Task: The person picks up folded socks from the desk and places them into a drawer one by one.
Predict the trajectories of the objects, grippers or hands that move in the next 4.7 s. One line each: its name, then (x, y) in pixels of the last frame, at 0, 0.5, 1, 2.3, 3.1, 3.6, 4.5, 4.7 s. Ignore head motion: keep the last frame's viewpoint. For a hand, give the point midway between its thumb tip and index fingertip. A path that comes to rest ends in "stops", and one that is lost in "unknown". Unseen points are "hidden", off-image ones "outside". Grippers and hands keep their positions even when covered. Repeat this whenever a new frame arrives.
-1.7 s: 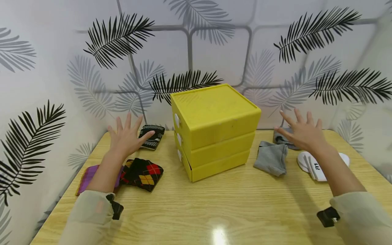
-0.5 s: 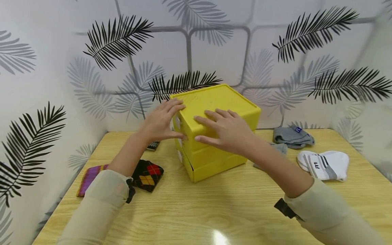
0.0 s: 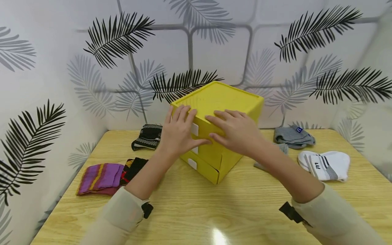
yellow drawer with white handle: (196, 131) (203, 132) (203, 132) (222, 125) stops
yellow drawer with white handle: (197, 150) (203, 151) (204, 150) (219, 144) (210, 146) stops
left hand: (203, 126) (208, 123) (199, 118) (212, 117) (199, 94) unknown
right hand: (208, 127) (218, 126) (220, 129) (232, 119) (232, 119) (224, 124) (219, 126) (219, 127)

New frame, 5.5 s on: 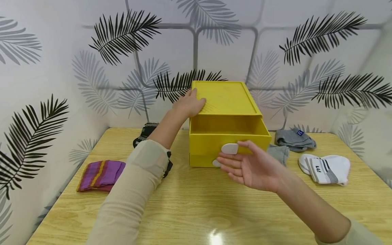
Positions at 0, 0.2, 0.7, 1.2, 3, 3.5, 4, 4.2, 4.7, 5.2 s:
yellow drawer with white handle: (229, 140) (229, 142) (231, 146) (232, 151) stops
light gray folded socks with black stripes: (277, 155) (277, 155) (277, 155) (277, 155) hidden hidden (280, 155) (280, 154) (282, 150) (294, 140)
right hand: (227, 146) (228, 150) (230, 159) (232, 171) unknown

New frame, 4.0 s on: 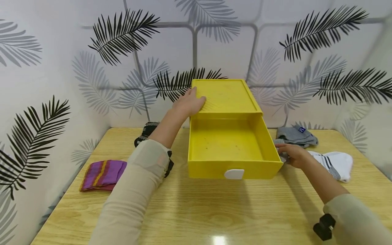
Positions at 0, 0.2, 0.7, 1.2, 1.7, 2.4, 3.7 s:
light gray folded socks with black stripes: (281, 152) (281, 152) (283, 148) (295, 138) (308, 122) (274, 122) (217, 136)
right hand: (269, 147) (269, 147) (273, 143) (291, 133) (307, 116) (276, 115) (222, 130)

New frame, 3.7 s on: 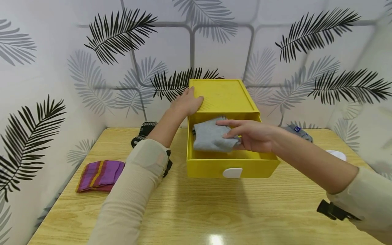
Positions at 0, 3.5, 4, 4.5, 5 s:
white folded socks with black stripes: (336, 155) hidden hidden (305, 159) (303, 158)

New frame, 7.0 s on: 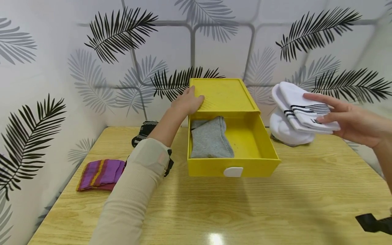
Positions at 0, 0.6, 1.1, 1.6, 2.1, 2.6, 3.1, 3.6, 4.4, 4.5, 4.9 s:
yellow drawer with white handle: (232, 154) (232, 154) (232, 154) (232, 154) (232, 154) (232, 154) (232, 154) (232, 154) (232, 154) (232, 151) (229, 139)
white folded socks with black stripes: (300, 114) (263, 126) (250, 136) (239, 135) (235, 136) (237, 138) (240, 136) stops
right hand: (302, 108) (268, 115) (253, 122) (238, 130) (240, 133) (242, 134) (240, 140) (226, 178) (227, 161) (227, 158) (224, 145)

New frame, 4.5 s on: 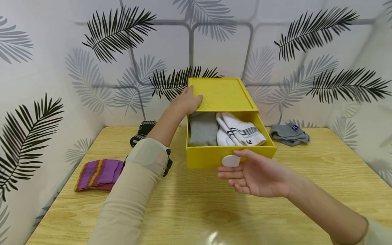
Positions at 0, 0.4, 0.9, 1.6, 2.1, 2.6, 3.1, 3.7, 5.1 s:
yellow drawer with white handle: (230, 150) (228, 139) (225, 130) (223, 122) stops
yellow drawer with white handle: hidden hidden (210, 141) (210, 141) (210, 141) (210, 141) (218, 140) (219, 149) (224, 163)
right hand: (225, 157) (223, 144) (220, 133) (217, 124) (217, 125) (214, 143) (215, 141) (216, 153) (223, 180)

